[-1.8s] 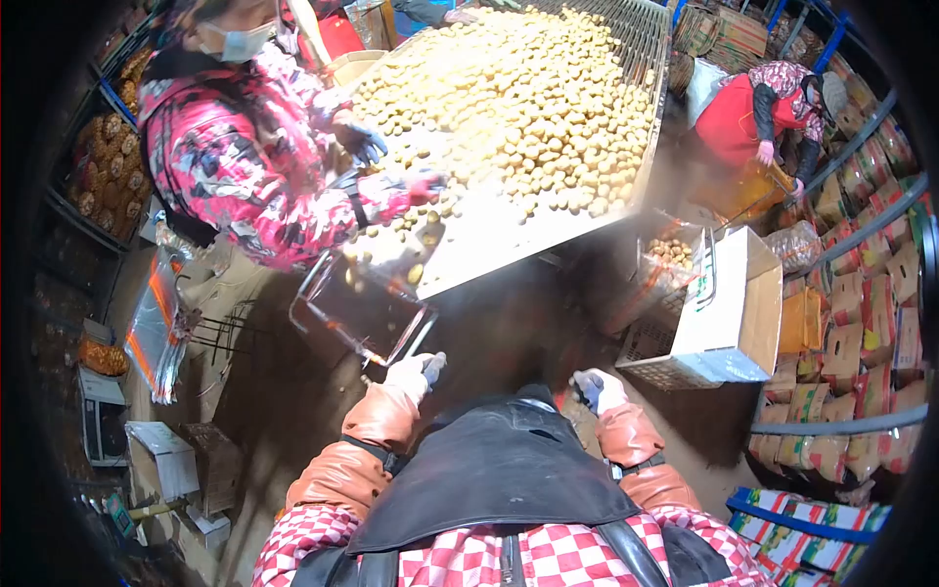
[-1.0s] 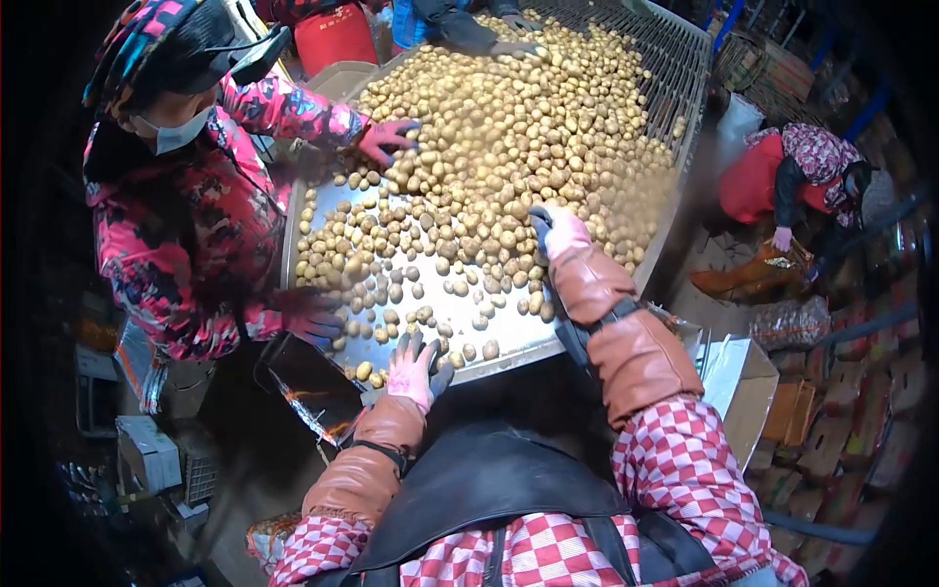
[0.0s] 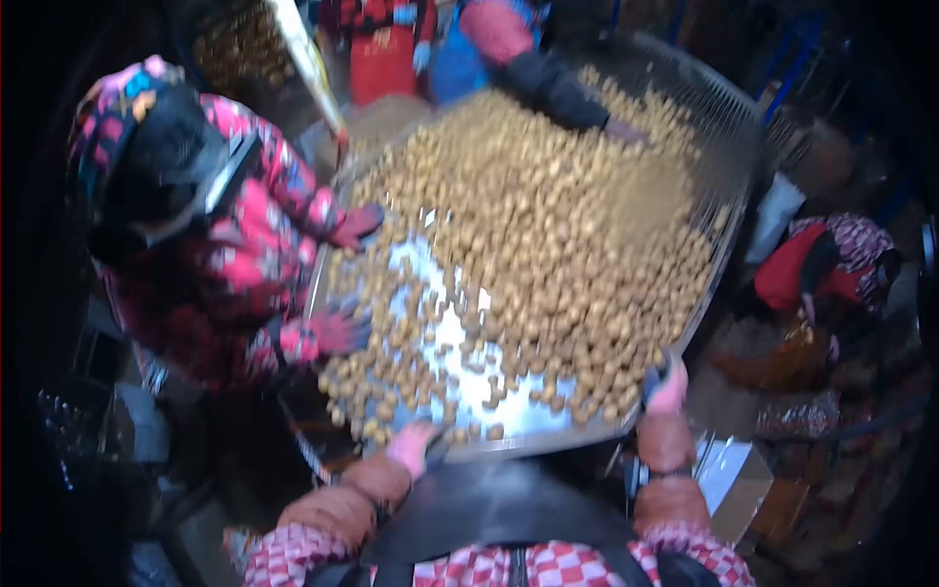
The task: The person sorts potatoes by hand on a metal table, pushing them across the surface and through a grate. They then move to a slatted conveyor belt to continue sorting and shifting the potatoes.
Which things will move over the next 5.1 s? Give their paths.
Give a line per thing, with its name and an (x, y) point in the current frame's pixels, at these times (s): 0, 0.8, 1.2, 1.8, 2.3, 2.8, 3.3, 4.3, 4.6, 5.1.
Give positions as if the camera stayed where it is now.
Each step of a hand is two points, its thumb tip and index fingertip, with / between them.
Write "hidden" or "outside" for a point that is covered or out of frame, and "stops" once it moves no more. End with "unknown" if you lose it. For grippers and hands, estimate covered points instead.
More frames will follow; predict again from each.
pile of small yellow potatoes: (521, 264) (485, 296) (504, 281) (500, 290) (487, 283) (495, 288) (489, 292) (482, 316) (481, 312) (494, 313)
small brownish potato: hidden hidden hidden hidden hidden hidden hidden (527, 401) (538, 407) (549, 413)
left hand: (447, 453)/(446, 427) (452, 441)/(446, 424) (453, 411)/(459, 392) (439, 373)/(421, 360) (454, 335)/(451, 321) (449, 340)/(455, 312) (444, 338)/(442, 332) (472, 357)/(469, 343) (484, 357)/(483, 349) (389, 344)/(378, 324)
right hand: (653, 365)/(669, 350) (468, 382)/(452, 352) (534, 380)/(521, 358) (552, 403)/(551, 387) (496, 333)/(493, 319) (507, 307)/(499, 289) (526, 323)/(526, 306) (518, 374)/(510, 376) (529, 377)/(517, 378) (548, 386)/(540, 383)

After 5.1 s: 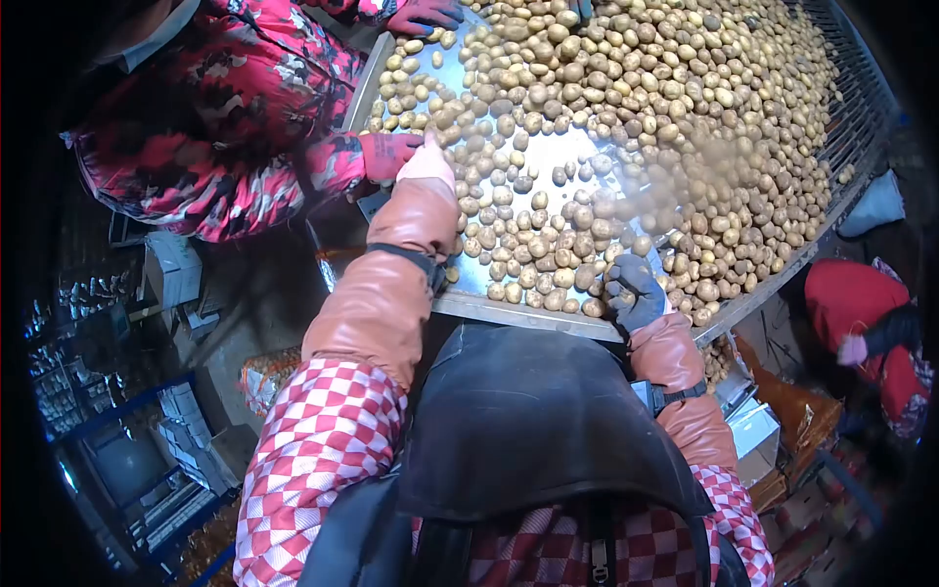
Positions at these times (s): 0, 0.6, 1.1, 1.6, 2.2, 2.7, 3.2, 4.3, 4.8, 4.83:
pile of small yellow potatoes: (594, 154) (604, 165) (607, 166) (601, 167) (586, 160) (580, 150) (609, 135) (620, 103) (613, 99) (612, 100)
small brownish potato: (624, 299) (645, 316) (692, 370) hidden hidden hidden hidden hidden hidden hidden
left hand: (444, 165)/(434, 138) (523, 254)/(535, 232) (530, 222)/(536, 183) (474, 249)/(468, 224) (471, 254)/(471, 234) (525, 252)/(533, 226) (491, 221)/(482, 193) (553, 272)/(546, 223) (546, 279)/(539, 234) (546, 281)/(539, 235)
right hand: (634, 267)/(623, 257) (645, 287)/(637, 291) (704, 347)/(698, 341) (684, 298)/(710, 270) (651, 235)/(660, 210) (653, 257)/(661, 236) (676, 285)/(680, 268) (664, 277)/(662, 263) (670, 294)/(667, 276) (671, 297)/(668, 279)

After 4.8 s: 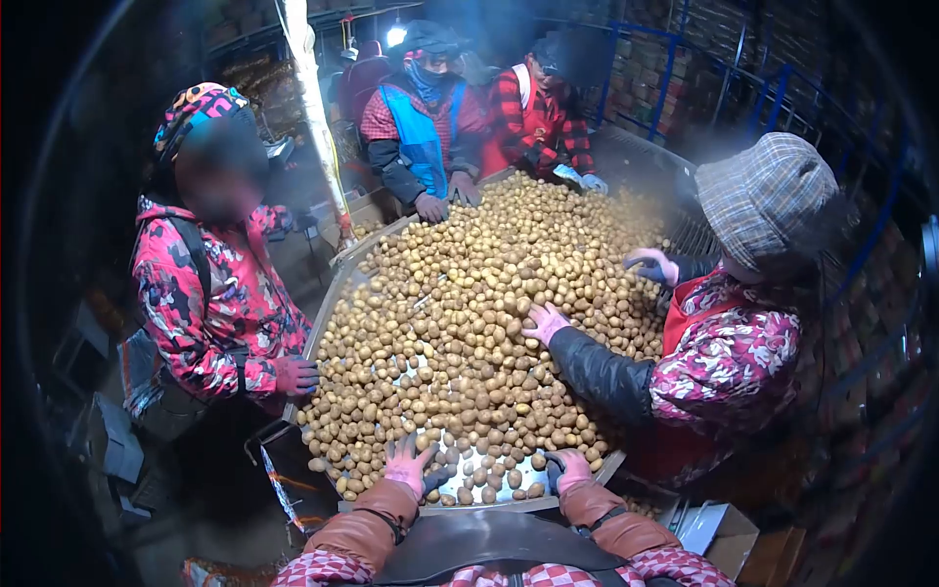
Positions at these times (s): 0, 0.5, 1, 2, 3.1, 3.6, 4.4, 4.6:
pile of small yellow potatoes: (469, 345) (484, 344) (471, 344) (481, 339) (469, 328) (466, 335) (481, 343) (493, 337)
left hand: (451, 474)/(441, 445) (456, 477)/(442, 447) (384, 459)/(361, 444) (461, 494)/(469, 466) (447, 444)/(449, 416) (444, 480)/(439, 451) (419, 467)/(408, 439) (450, 476)/(445, 442)
right hand: (558, 466)/(551, 454) (560, 468)/(558, 460) (560, 468)/(555, 459) (483, 458)/(486, 443) (551, 461)/(553, 453) (604, 445)/(600, 439) (581, 447)/(592, 436) (522, 461)/(553, 439)

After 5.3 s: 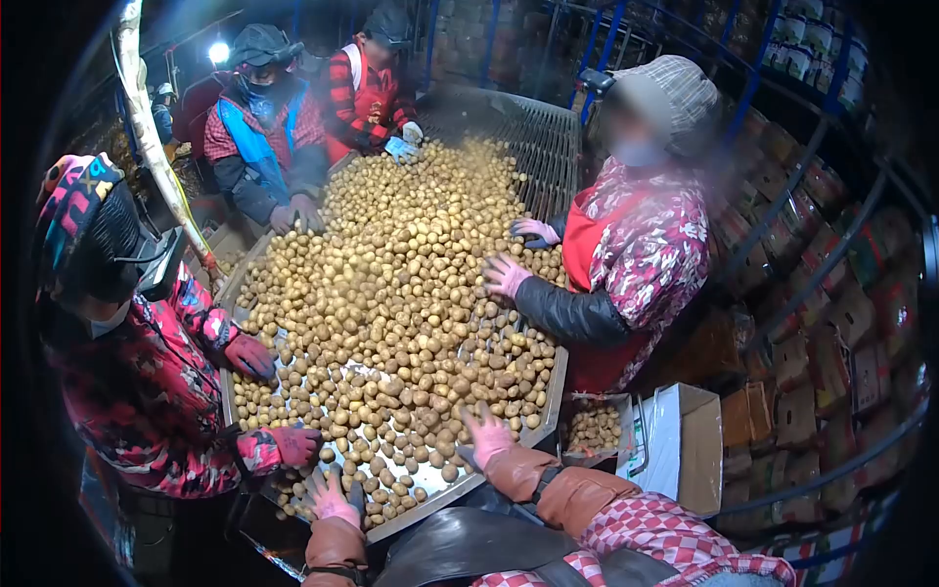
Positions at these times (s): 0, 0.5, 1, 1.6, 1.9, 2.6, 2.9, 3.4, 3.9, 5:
pile of small yellow potatoes: (396, 323) (400, 316) (395, 332) (399, 327) (405, 330) (395, 330) (410, 335) (420, 333) (374, 393) (381, 382)
left hand: (367, 487)/(342, 468) (415, 448)/(399, 417) (358, 484)/(340, 466) (394, 459)/(375, 438) (363, 470)/(345, 452) (375, 452)/(355, 432) (351, 488)/(325, 466) (424, 477)/(401, 448) (362, 490)/(338, 472) (370, 448)/(352, 430)
right hand: (464, 448)/(471, 408) (461, 454)/(433, 429) (453, 449)/(436, 422) (428, 454)/(409, 426) (465, 401)/(471, 373) (434, 448)/(421, 425) (466, 444)/(477, 406) (414, 457)/(398, 435) (482, 443)/(484, 412) (454, 467)/(446, 444)

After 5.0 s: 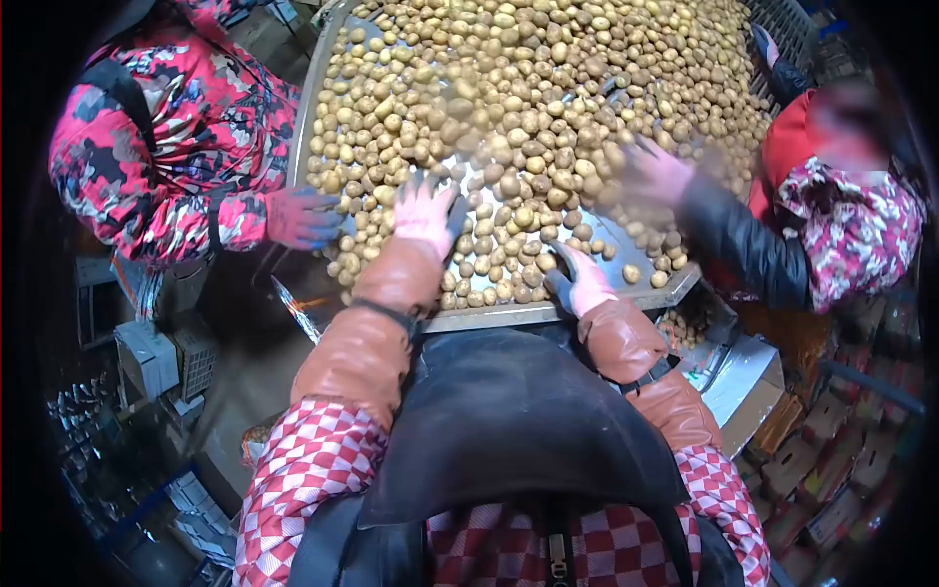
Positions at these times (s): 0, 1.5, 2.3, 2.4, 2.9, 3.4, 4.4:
pile of small yellow potatoes: (521, 139) (543, 132) (547, 141) (548, 132) (527, 150) (543, 139) (526, 151)
left hand: (471, 210)/(457, 182) (489, 112)/(494, 109) (479, 138)/(478, 129) (522, 175)/(522, 166) (433, 229)/(419, 210) (535, 157)/(529, 149) (478, 283)/(469, 252)
right hand: (555, 274)/(560, 243) (590, 235)/(594, 216) (569, 241)/(564, 227) (579, 226)/(566, 213) (692, 300)/(701, 289) (669, 283)/(671, 265) (621, 198)/(628, 181)

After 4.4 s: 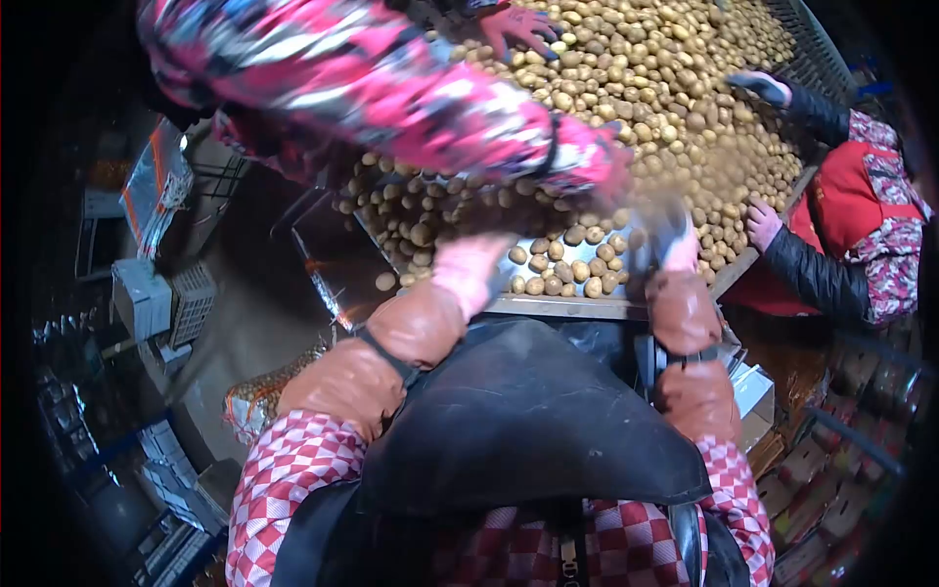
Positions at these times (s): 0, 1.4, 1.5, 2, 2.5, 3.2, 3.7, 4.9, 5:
pile of small yellow potatoes: (580, 147) (573, 127) (578, 128) (574, 132) (559, 143) (601, 140) (581, 157) (563, 135) (559, 125)
left hand: (511, 271)/(506, 238) (530, 170)/(536, 151) (530, 159)/(537, 146) (508, 210)/(511, 194) (453, 222)/(466, 203) (532, 195)/(521, 180) (483, 231)/(483, 205) (474, 244)/(463, 215) (450, 227)/(432, 201)
right hand: (661, 211)/(668, 196) (553, 261)/(558, 227) (553, 263)/(558, 230) (604, 241)/(609, 218) (525, 252)/(524, 228) (575, 234)/(574, 213) (723, 337)/(732, 330) (556, 244)/(558, 213) (590, 238)/(593, 213)

